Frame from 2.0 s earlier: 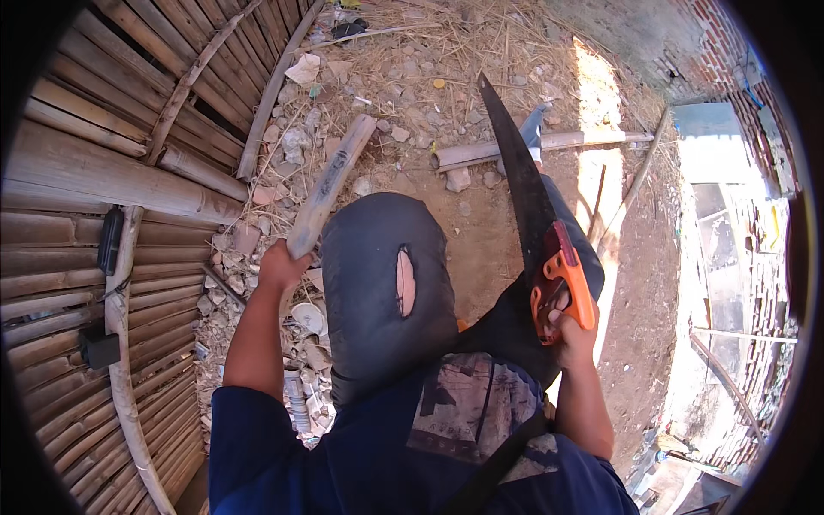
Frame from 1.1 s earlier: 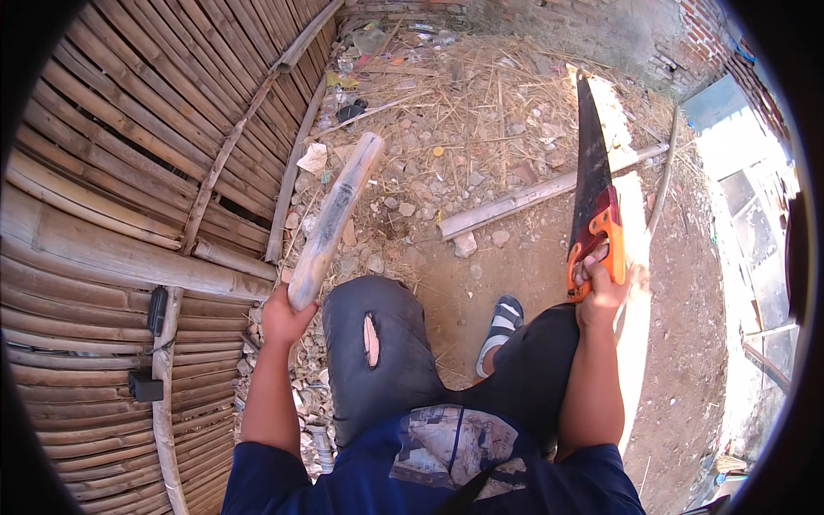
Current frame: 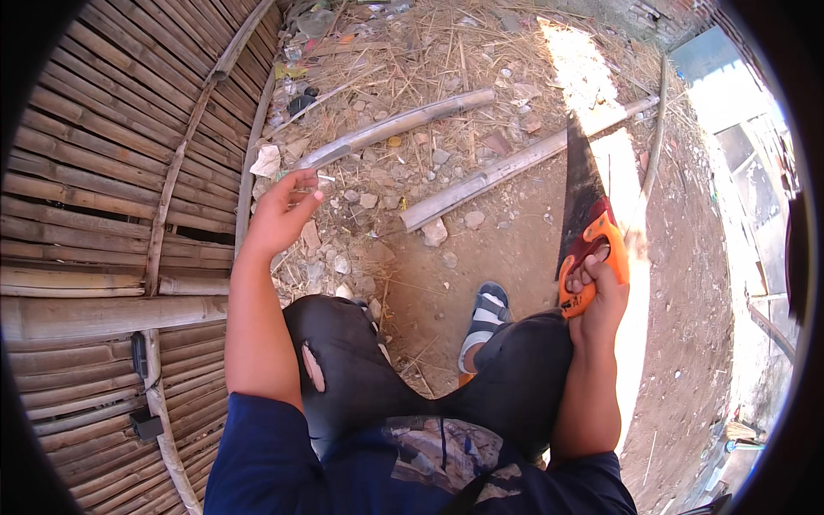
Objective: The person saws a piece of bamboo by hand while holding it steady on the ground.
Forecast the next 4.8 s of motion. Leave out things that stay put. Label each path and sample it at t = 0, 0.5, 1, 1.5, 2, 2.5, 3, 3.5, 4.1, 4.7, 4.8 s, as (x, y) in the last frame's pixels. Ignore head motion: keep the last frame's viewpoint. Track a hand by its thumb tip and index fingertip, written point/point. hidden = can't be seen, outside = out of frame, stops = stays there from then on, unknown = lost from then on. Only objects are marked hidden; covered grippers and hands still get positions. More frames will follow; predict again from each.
hand saw with orange handle: (587, 212) (582, 232) (607, 229) (593, 213) (589, 210) (578, 209) (561, 198) (541, 202) (517, 215) (526, 219) (523, 226)
long bamboo pole: (533, 156) (533, 156) (533, 156) (536, 154) (473, 158) (413, 215) (432, 224) (426, 226) (410, 222) (416, 218) (416, 218)
left hand: (319, 195)/(313, 172) (250, 308)/(239, 291) (399, 196)/(393, 168) (429, 227)/(425, 193) (349, 229)/(353, 187) (282, 309)/(270, 272) (338, 295)/(329, 259) (335, 289)/(322, 256) (323, 288)/(308, 251) (315, 335)/(296, 316) (310, 345)/(291, 328)
right hand: (592, 259)/(595, 259) (580, 266)/(583, 262) (592, 279)/(598, 271) (605, 269)/(609, 263) (602, 272)/(606, 267) (599, 264)/(601, 262) (567, 258)/(574, 252) (557, 264)/(563, 260) (545, 276)/(549, 271) (545, 278)/(552, 276) (539, 281)/(545, 278)

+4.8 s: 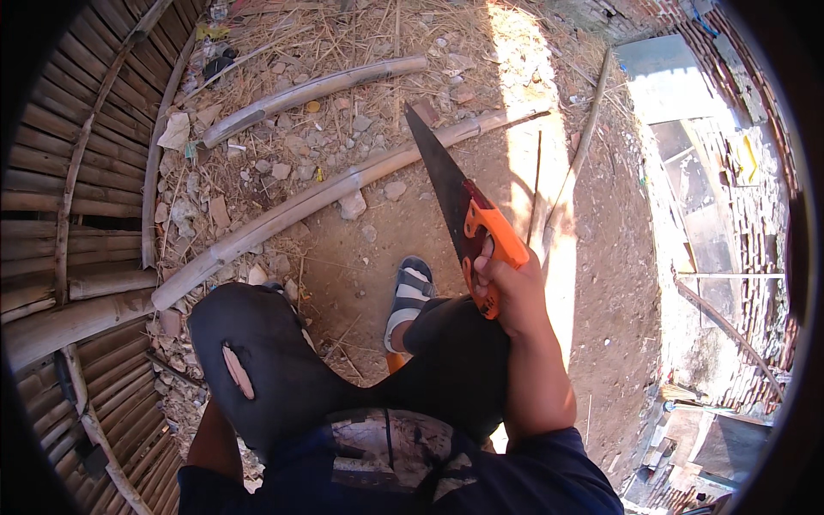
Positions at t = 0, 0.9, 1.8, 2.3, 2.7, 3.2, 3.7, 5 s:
hand saw with orange handle: (461, 203) (493, 221) (472, 205) (461, 207) (465, 207) (408, 221) (399, 220) (409, 211)
long bamboo pole: (340, 187) (340, 187) (307, 204) (301, 220) stops
left hand: (226, 337)/(205, 319) (236, 371)/(221, 357) (241, 259)/(227, 236) (225, 280)/(212, 258) (215, 289)/(197, 265) (228, 279)/(207, 259) (230, 281)/(216, 255) (224, 292)/(208, 267)
right hand: (479, 263)/(486, 260) (522, 263)/(520, 258) (522, 232)/(518, 237) (511, 241)/(508, 239) (507, 247)/(505, 245) (458, 294)/(465, 287) (446, 296)/(454, 289) (453, 291)/(461, 282)

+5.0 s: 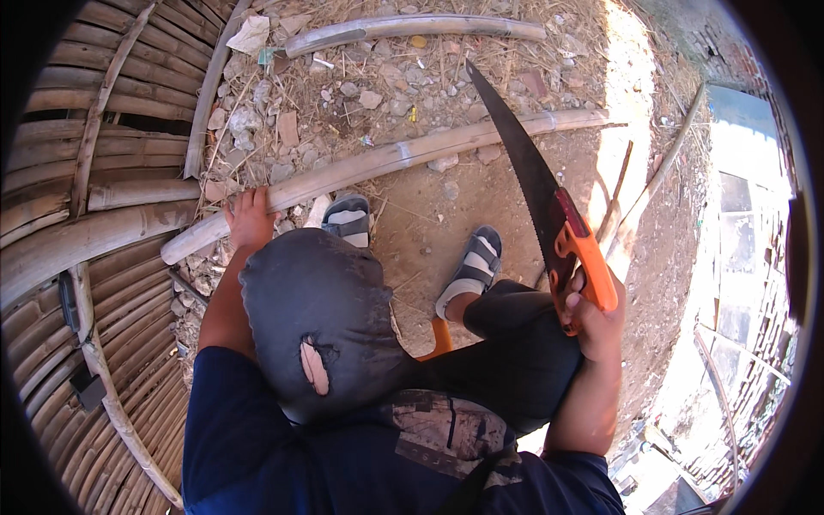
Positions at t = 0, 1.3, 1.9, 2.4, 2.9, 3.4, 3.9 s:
hand saw with orange handle: (546, 193) (548, 194) (578, 211) (572, 244) (518, 229) (508, 216) (515, 215)
left hand: (277, 217)/(264, 187) (299, 202)/(282, 167) (285, 279)/(264, 256) (270, 311)/(242, 295) (266, 215)/(244, 194) (297, 205)/(267, 174) (296, 195)/(266, 178)
right hand: (571, 295)/(576, 285) (569, 289)/(575, 284) (578, 292)/(581, 288) (560, 351)/(565, 343) (520, 321)/(528, 315) (519, 311)/(528, 298) (531, 306)/(541, 301)

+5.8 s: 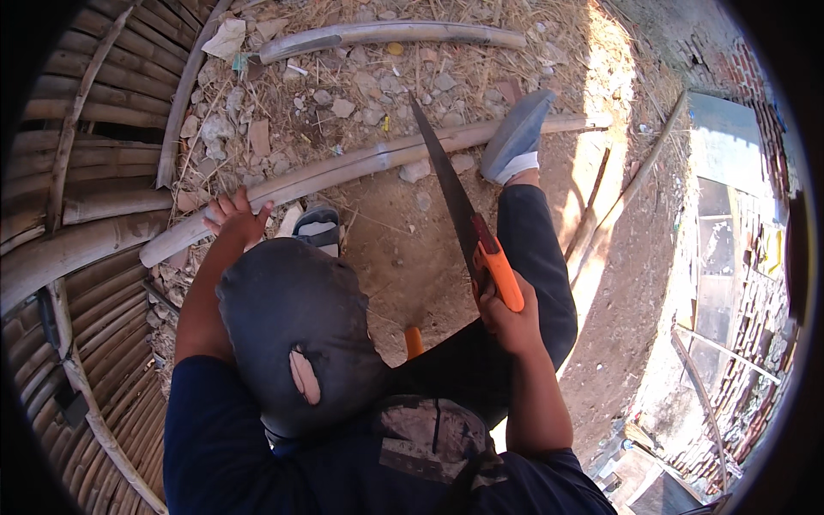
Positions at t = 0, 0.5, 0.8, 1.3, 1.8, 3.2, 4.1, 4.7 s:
hand saw with orange handle: (465, 212) (457, 197) (482, 234) (477, 234) (467, 211) (464, 190) (465, 209) (469, 228)
right hand: (484, 301)/(489, 297) (476, 282)/(479, 278) (513, 324)/(517, 317) (511, 322)/(512, 317) (497, 294)/(497, 289) (490, 259)/(493, 257) (487, 290)/(489, 285) (497, 315)/(501, 314)

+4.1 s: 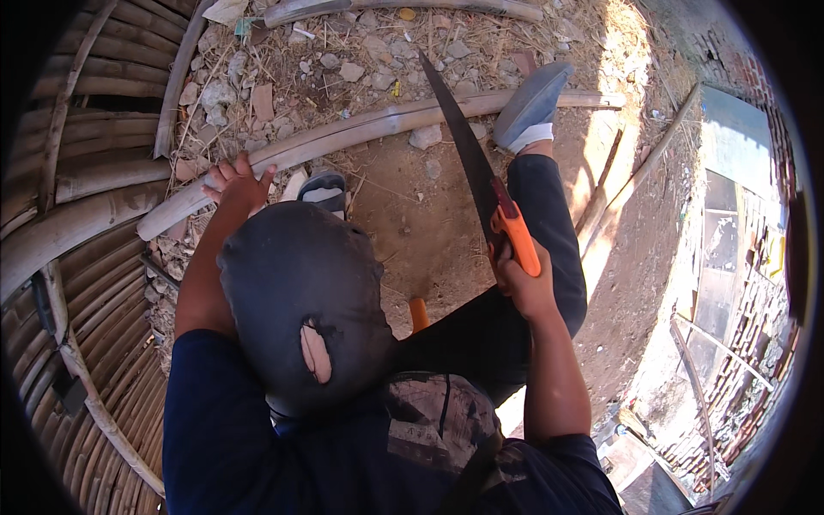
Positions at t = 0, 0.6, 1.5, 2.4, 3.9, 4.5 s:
hand saw with orange handle: (483, 178) (487, 198) (503, 218) (573, 269) (549, 272) (534, 247)
long bamboo pole: (373, 125) (373, 125) (346, 142) (345, 127) (344, 130) (356, 131)
left hand: (273, 168)/(241, 153) (272, 163)/(242, 152) (278, 179)/(269, 147) (264, 167)/(260, 136) (266, 169)/(261, 139) (271, 170)/(265, 145)
right hand: (502, 263)/(504, 258) (512, 290)/(516, 289) (530, 340)/(534, 326) (566, 411)/(575, 396) (549, 423)/(557, 405) (540, 396)/(551, 379)

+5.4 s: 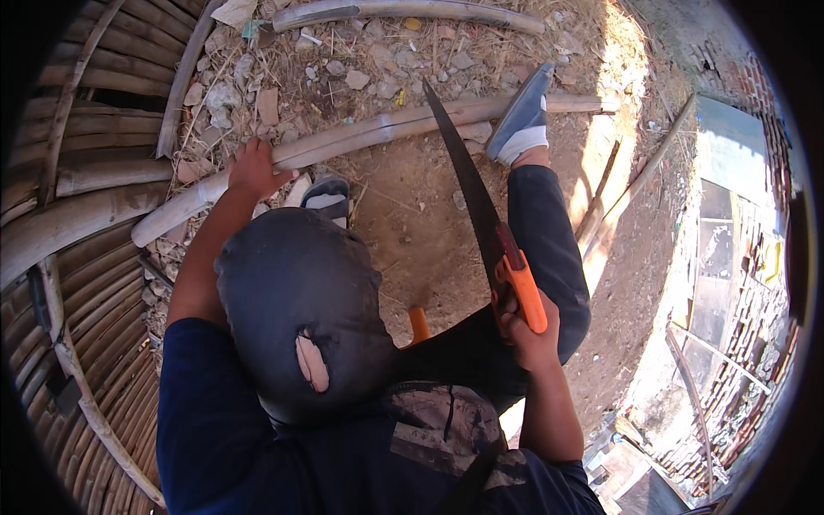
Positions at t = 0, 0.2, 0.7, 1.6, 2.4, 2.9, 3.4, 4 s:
hand saw with orange handle: (484, 216) (487, 221) (482, 212) (469, 185) (470, 194) (458, 162) (472, 194) (462, 176)
right hand: (507, 321)/(512, 315) (513, 329)/(517, 321) (505, 307)/(507, 303) (487, 265)/(487, 260) (489, 275)/(490, 272) (476, 249)/(479, 247) (494, 296)/(495, 293) (477, 273)/(480, 266)

